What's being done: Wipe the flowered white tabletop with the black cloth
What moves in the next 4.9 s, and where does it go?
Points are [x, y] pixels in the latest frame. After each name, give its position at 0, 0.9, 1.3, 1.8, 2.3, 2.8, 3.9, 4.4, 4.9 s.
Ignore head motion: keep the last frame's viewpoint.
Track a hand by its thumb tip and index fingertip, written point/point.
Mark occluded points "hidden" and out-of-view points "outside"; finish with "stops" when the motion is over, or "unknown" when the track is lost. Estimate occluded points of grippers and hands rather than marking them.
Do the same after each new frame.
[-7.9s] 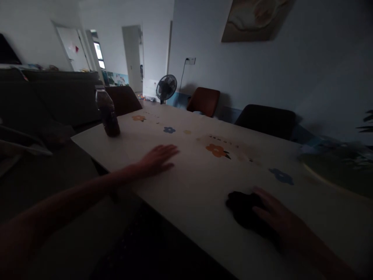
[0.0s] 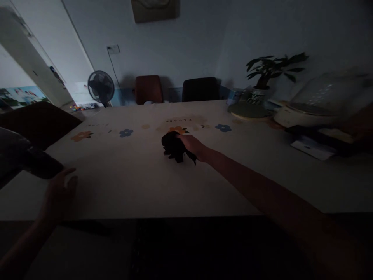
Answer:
black cloth: [175, 147] [159, 152] [162, 162] [186, 167] [145, 134] [140, 124] [112, 160] [106, 129] [117, 132]
left hand: [79, 175]/[79, 173] [139, 148]/[139, 145] [169, 161]/[169, 153] [193, 170]/[194, 167] [145, 133]/[147, 129] [140, 122]/[138, 119] [113, 155]/[116, 147] [107, 127]/[104, 127] [120, 133]/[126, 128]
right hand: [174, 134]/[171, 143] [168, 129]/[174, 136] [201, 139]/[203, 149] [214, 134]/[214, 146] [207, 141]/[210, 153] [210, 141]/[211, 152] [202, 151]/[207, 161] unknown

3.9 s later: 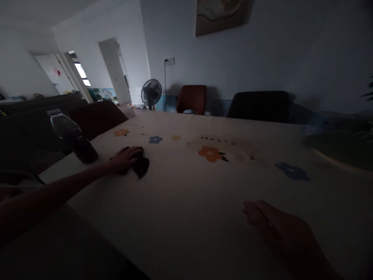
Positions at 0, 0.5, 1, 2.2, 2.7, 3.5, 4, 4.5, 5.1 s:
black cloth: [134, 163] [141, 131] [148, 136] [157, 143] [161, 160] [176, 216] [117, 171] [126, 146] [234, 189]
left hand: [136, 158]/[142, 151] [142, 129]/[140, 128] [149, 138]/[157, 134] [160, 145]/[163, 141] unknown

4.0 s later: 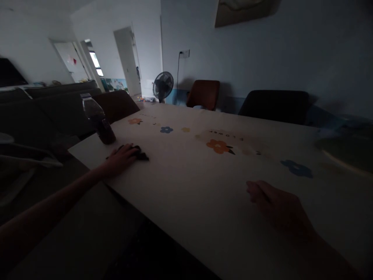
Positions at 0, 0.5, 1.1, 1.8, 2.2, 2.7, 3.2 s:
black cloth: [132, 154] [139, 133] [238, 178] [157, 156] [147, 151] [197, 184] [171, 176]
left hand: [134, 157]/[138, 151] [143, 132]/[143, 130] [257, 197]/[257, 180] [157, 160]/[162, 158] [156, 156]/[157, 146] [169, 141]/[174, 139] [132, 128]/[136, 128]

